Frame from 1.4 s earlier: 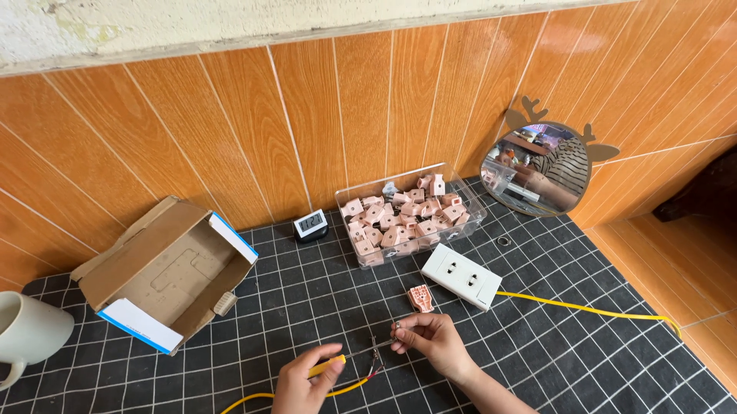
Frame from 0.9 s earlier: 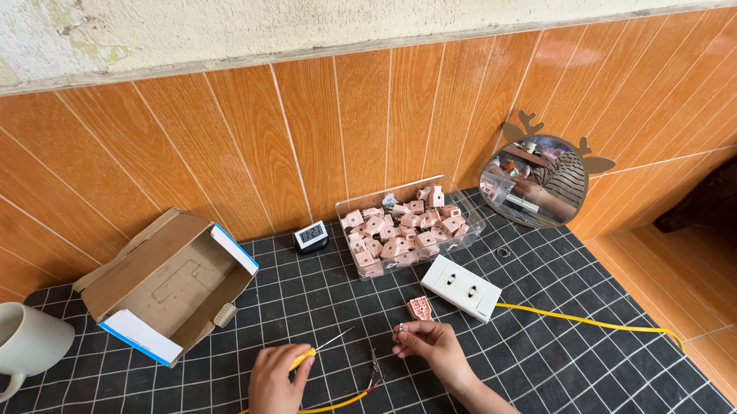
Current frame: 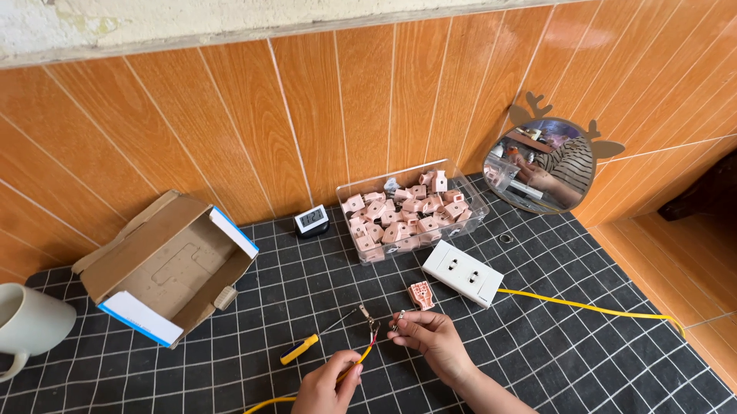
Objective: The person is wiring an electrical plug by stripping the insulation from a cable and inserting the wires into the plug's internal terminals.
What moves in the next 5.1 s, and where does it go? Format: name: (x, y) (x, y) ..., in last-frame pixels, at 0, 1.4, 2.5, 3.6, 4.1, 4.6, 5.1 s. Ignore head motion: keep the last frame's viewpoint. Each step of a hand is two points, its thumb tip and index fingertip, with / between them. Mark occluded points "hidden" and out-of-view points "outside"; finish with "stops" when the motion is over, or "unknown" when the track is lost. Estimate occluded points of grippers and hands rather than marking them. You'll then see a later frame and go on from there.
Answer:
yellow and black screwdriver: (312, 339) (312, 339) (321, 339) (326, 364) stops
yellow electrical cable: (288, 399) (287, 399) (312, 392) (316, 394) stops
small metal plug pin: (396, 321) (391, 331) (391, 334) stops
left hand: (358, 369)/(360, 362) (362, 375)/(364, 370) (309, 342)/(318, 334) (324, 361)/(329, 362) (328, 370)/(336, 360) (325, 366)/(333, 358) (327, 367)/(335, 352)
right hand: (401, 325)/(395, 319) (394, 337)/(388, 328) (393, 341)/(384, 335) (392, 346)/(384, 340) stops

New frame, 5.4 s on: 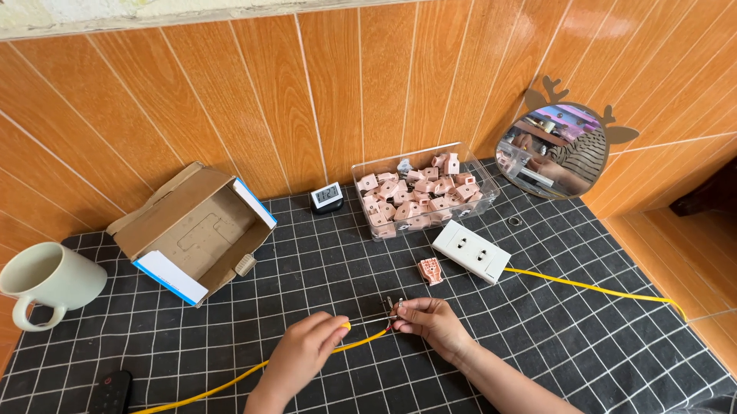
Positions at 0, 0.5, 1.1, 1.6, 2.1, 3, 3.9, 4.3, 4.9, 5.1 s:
yellow and black screwdriver: (346, 325) (311, 306) stops
yellow electrical cable: (335, 351) (321, 350) (330, 318) (346, 321) (296, 361) (299, 366) (306, 373) (310, 379) (334, 396) (332, 399)
small metal plug pin: (398, 306) (395, 303) (361, 284) (376, 287) (388, 279) hidden hidden hidden hidden hidden
pink plug base half: (431, 270) (431, 270) (429, 269) (428, 279) (414, 290) (404, 300) (402, 306) (397, 313) (385, 340) (385, 343)
left hand: (345, 332)/(348, 321) (321, 315)/(317, 302) (339, 319)/(350, 323) (347, 325)/(357, 323) (363, 335)/(369, 317) (367, 345)/(380, 321) (364, 355)/(389, 328) (373, 363)/(395, 339) (370, 327)/(376, 328) (371, 329)/(378, 329)
right hand: (398, 310)/(393, 307) (396, 310)/(393, 306) (425, 280)/(439, 265) (437, 292)/(432, 274) (411, 300)/(423, 292) (401, 303)/(392, 290) (400, 301)/(385, 298) (397, 305)/(381, 303) (382, 328)/(364, 339) (380, 332)/(364, 343)

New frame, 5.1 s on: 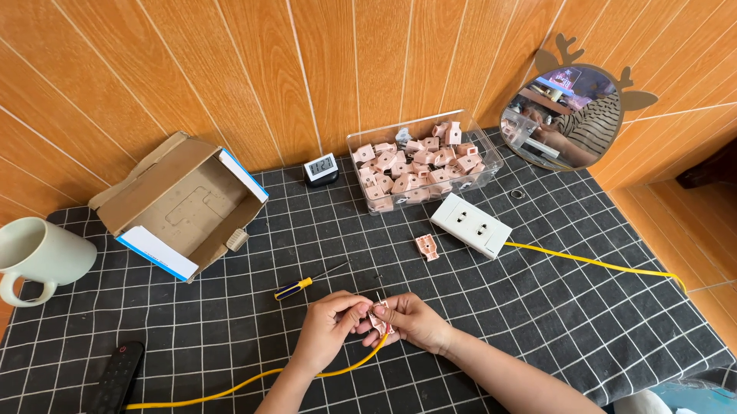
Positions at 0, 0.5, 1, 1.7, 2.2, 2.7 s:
yellow electrical cable: (326, 375) (325, 377) (323, 381) (340, 364) (362, 354) (340, 358)
pink plug cover half: (426, 246) (426, 246) (426, 246) (426, 246) (406, 270) (384, 296)
left hand: (366, 306)/(373, 306) (367, 307)/(367, 306) (368, 313)/(375, 310) (372, 300)/(372, 281) (437, 260)/(430, 248) (381, 310)/(379, 293)

